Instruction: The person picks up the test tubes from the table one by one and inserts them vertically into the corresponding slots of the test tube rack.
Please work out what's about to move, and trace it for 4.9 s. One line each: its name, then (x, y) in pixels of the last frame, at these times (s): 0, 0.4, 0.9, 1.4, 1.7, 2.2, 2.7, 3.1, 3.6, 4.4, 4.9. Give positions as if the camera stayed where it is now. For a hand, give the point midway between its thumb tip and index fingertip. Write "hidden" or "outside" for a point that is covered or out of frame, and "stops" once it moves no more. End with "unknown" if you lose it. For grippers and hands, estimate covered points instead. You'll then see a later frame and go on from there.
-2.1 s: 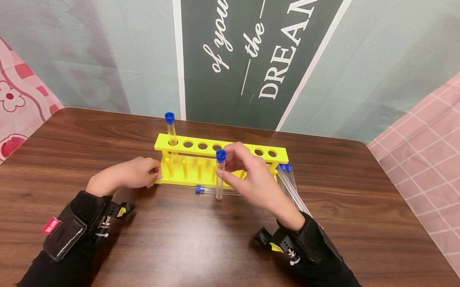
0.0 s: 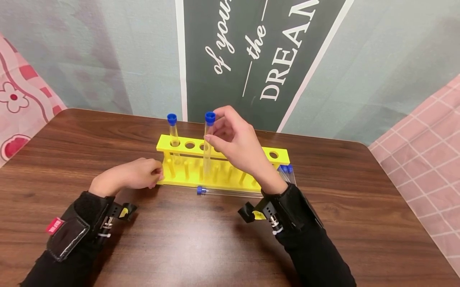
clear test tube with blue cap: (208, 143) (201, 132) (196, 124) (190, 117) (190, 116) (188, 112) (189, 122) (191, 135) (192, 139) stops
right hand: (211, 129) (203, 118) (198, 106) (187, 100) (185, 100) (187, 96) (190, 107) (191, 120) (196, 127) (196, 130) (201, 135)

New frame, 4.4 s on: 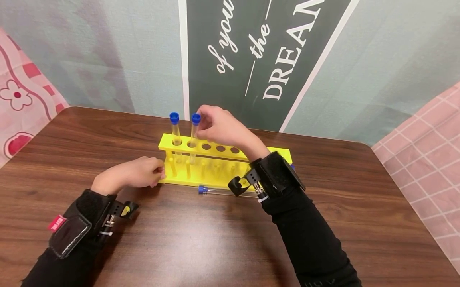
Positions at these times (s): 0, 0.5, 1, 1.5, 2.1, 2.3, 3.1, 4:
clear test tube with blue cap: (229, 192) (229, 192) (229, 192) (229, 192) (229, 192) (229, 192) (229, 192) (214, 191)
right hand: (199, 130) (204, 135) (208, 138) (209, 147) (212, 168) (214, 176) (216, 189) (216, 193)

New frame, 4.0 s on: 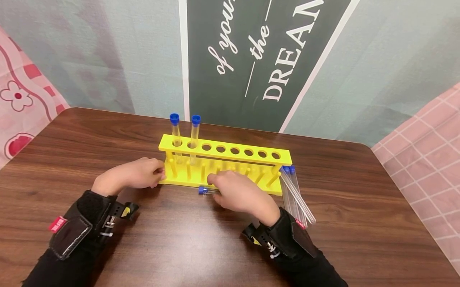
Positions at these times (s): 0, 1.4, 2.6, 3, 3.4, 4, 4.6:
clear test tube with blue cap: (214, 191) (233, 197) (233, 196) (232, 195) (232, 195) (229, 192) (230, 183)
right hand: (216, 193) (212, 200) (216, 195) (219, 194) (221, 195) (218, 191) (223, 173)

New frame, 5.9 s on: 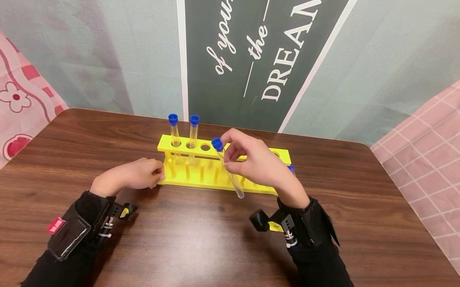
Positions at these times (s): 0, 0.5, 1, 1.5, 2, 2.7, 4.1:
clear test tube with blue cap: (229, 168) (225, 163) (218, 157) (215, 153) (215, 148) (214, 138) hidden
right hand: (227, 158) (224, 151) (220, 146) (219, 144) (219, 137) (219, 127) unknown

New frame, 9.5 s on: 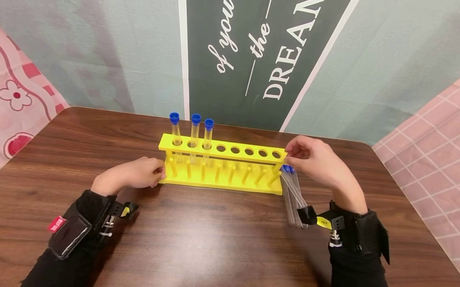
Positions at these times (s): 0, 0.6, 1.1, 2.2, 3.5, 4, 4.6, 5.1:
clear test tube with blue cap: (298, 195) (298, 195) (298, 195) (299, 195) (301, 194) (306, 190) (305, 186) (301, 184)
right hand: (291, 157) (302, 163) (296, 169) (289, 174) (293, 172) (300, 170) stops

